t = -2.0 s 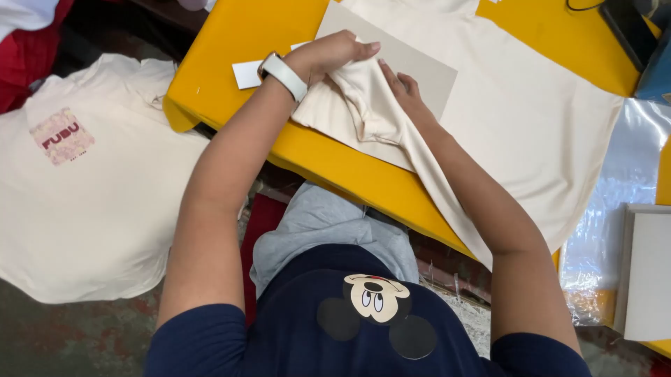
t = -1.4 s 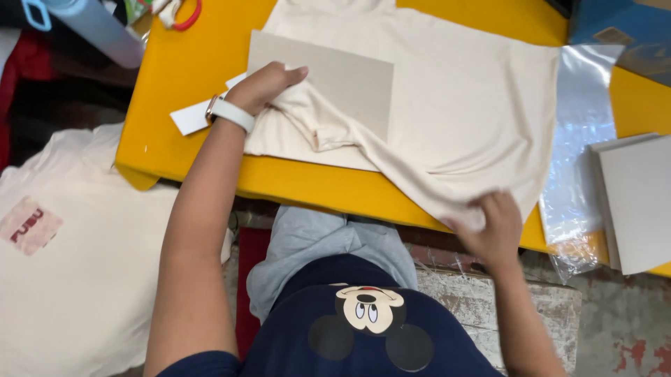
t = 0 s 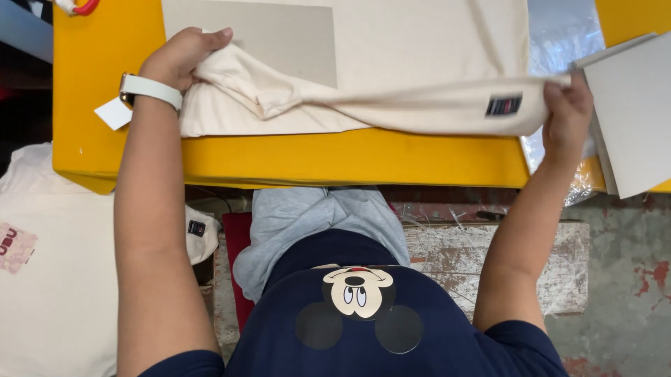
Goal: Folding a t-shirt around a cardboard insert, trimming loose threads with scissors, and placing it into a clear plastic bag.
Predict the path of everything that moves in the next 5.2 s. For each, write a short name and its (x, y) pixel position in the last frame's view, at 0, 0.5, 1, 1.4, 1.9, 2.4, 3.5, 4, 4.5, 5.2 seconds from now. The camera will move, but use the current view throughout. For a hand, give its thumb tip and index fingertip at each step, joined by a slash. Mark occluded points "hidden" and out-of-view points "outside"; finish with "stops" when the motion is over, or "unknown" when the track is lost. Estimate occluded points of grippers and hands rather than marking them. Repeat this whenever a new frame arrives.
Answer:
cream t-shirt with hang tags: (367, 73) (365, 70) (355, 67) (360, 59) (363, 47) (361, 53) (369, 69) (365, 66) (359, 70) (357, 66)
left hand: (233, 30)/(225, 45) (233, 28)/(231, 42) (232, 26)/(226, 40) (236, 29)/(233, 45) (237, 34)/(242, 50) (242, 50)/(202, 47) (190, 99)/(186, 104) (184, 93)/(176, 103) (35, 76)/(68, 88) (166, 124)/(149, 115)
right hand: (547, 85)/(552, 87) (530, 76)/(534, 90) (514, 46)/(536, 49) (416, 40)/(427, 17) (306, 120)/(295, 110) (231, 85)/(227, 78) (235, 87)/(222, 85) stops

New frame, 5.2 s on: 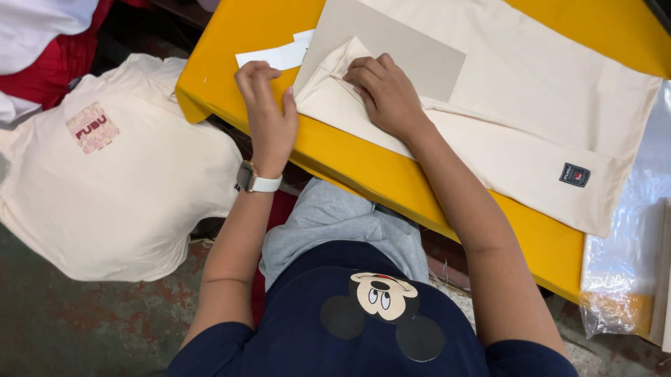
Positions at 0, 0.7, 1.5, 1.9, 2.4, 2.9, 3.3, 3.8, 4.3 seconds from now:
cream t-shirt with hang tags: (472, 115) (509, 88) (467, 112) (470, 116) (469, 114) (470, 116) (460, 111) stops
left hand: (285, 91)/(280, 78) (363, 56)/(367, 23) (329, 16)/(338, 8) outside outside (401, 62)/(407, 21) (398, 76)/(401, 29) stops
right hand: (355, 84)/(345, 78) outside (338, 126)/(353, 117) (343, 128)/(356, 122) (340, 128)/(354, 121) (343, 130)/(355, 123) (611, 86)/(595, 37) (650, 211)/(661, 186) (652, 131)/(654, 134)

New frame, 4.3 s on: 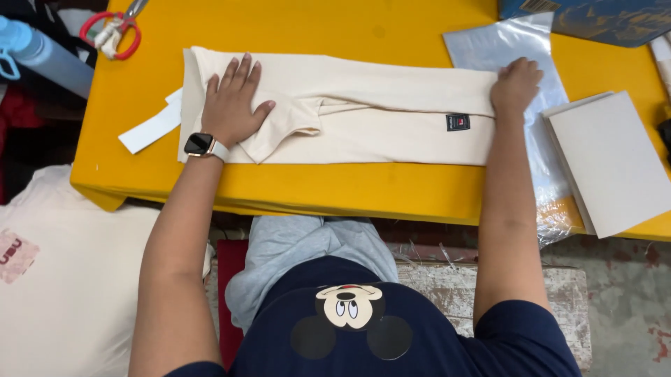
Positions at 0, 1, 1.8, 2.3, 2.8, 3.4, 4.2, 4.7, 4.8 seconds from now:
cream t-shirt with hang tags: (346, 110) (354, 105) (346, 102) (348, 93) (343, 96) (339, 104) (349, 105) (357, 108) (356, 111)
left hand: (272, 101)/(258, 63) (276, 100)/(260, 66) (278, 95)/(263, 62) (277, 91)/(262, 58) (240, 80)/(254, 67) (220, 61)/(239, 50) (226, 82)/(212, 53) (208, 42)/(200, 46) (207, 55)/(194, 45)
right hand: (508, 68)/(511, 70) (315, 121)/(303, 115) unknown

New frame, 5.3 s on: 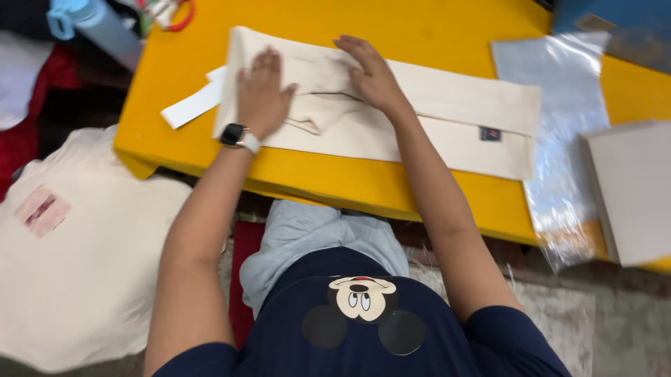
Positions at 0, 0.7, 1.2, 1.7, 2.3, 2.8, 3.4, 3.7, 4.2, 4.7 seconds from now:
cream t-shirt with hang tags: (377, 110) (349, 93) (230, 85) (273, 74) (391, 120) (383, 113) (384, 110) (385, 110) (386, 99) (448, 53)
left hand: (293, 84)/(275, 51) (287, 91)/(274, 58) (243, 96)/(232, 71) (256, 99)/(255, 91) (343, 65)/(330, 75) (343, 39)/(334, 36) (345, 54)/(335, 54) (345, 56)/(335, 55) (349, 18)/(324, 14) (391, 52)/(366, 41)
right hand: (357, 77)/(336, 44) (485, 95)/(500, 82) outside (375, 76)/(373, 64) (450, 82)/(456, 99) (433, 54)/(440, 61) (451, 60)/(451, 72) (438, 76)/(444, 71) (454, 27)/(460, 40) unknown

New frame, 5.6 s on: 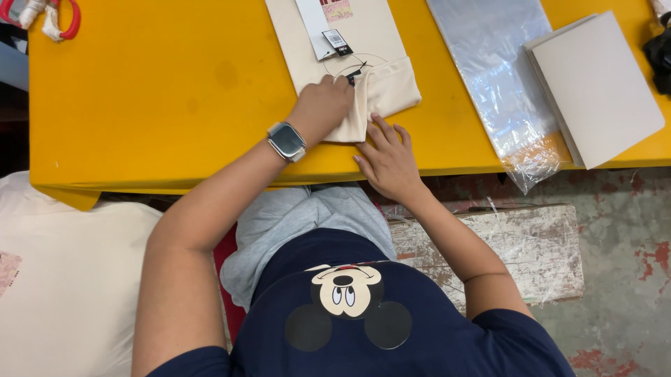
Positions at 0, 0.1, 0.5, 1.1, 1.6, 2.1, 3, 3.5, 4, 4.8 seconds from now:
cream t-shirt with hang tags: (346, 58) (346, 57) (337, 50) (331, 44) (325, 38) (332, 37) (341, 47) (339, 50) (340, 50) (337, 44)
left hand: (341, 101)/(343, 97) (337, 96)/(337, 92) (321, 90)/(320, 90) (335, 131)/(340, 123) (392, 82)/(381, 84) (400, 78)/(390, 81) (315, 111)/(306, 99) (304, 124)/(298, 106) (305, 119)/(294, 106) (301, 127)/(302, 125)
right hand: (354, 155)/(357, 143) (349, 149)/(351, 134) (318, 122)/(316, 104) (356, 121)/(349, 117) (380, 73)/(379, 71) (413, 89)/(410, 84) (401, 91)/(426, 71) (344, 120)/(341, 118) (334, 119)/(336, 118) (360, 119)/(353, 112)

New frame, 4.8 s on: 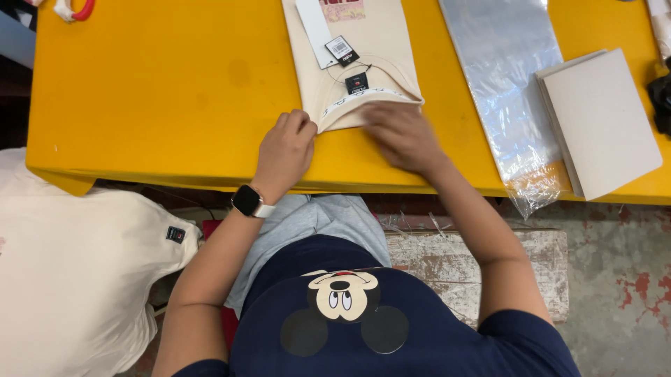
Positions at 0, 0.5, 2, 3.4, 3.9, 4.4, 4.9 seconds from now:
cream t-shirt with hang tags: (354, 58) (352, 61) (424, 95) (373, 86) (367, 92) stops
white paper sheet: hidden hidden outside (267, 23) (266, 23) outside (343, 65)
left hand: (309, 136)/(311, 134) (311, 133)/(314, 133) (385, 30)/(393, 23) (253, 71)/(253, 45) (219, 37)/(203, 16) (293, 47)/(298, 43) (364, 140)/(366, 123)
right hand: (370, 134)/(363, 126) (415, 113)/(423, 117) (444, 128)/(457, 113) (420, 102)/(423, 88) (443, 94)/(476, 75) (393, 87)/(401, 87) (405, 95)/(403, 91)

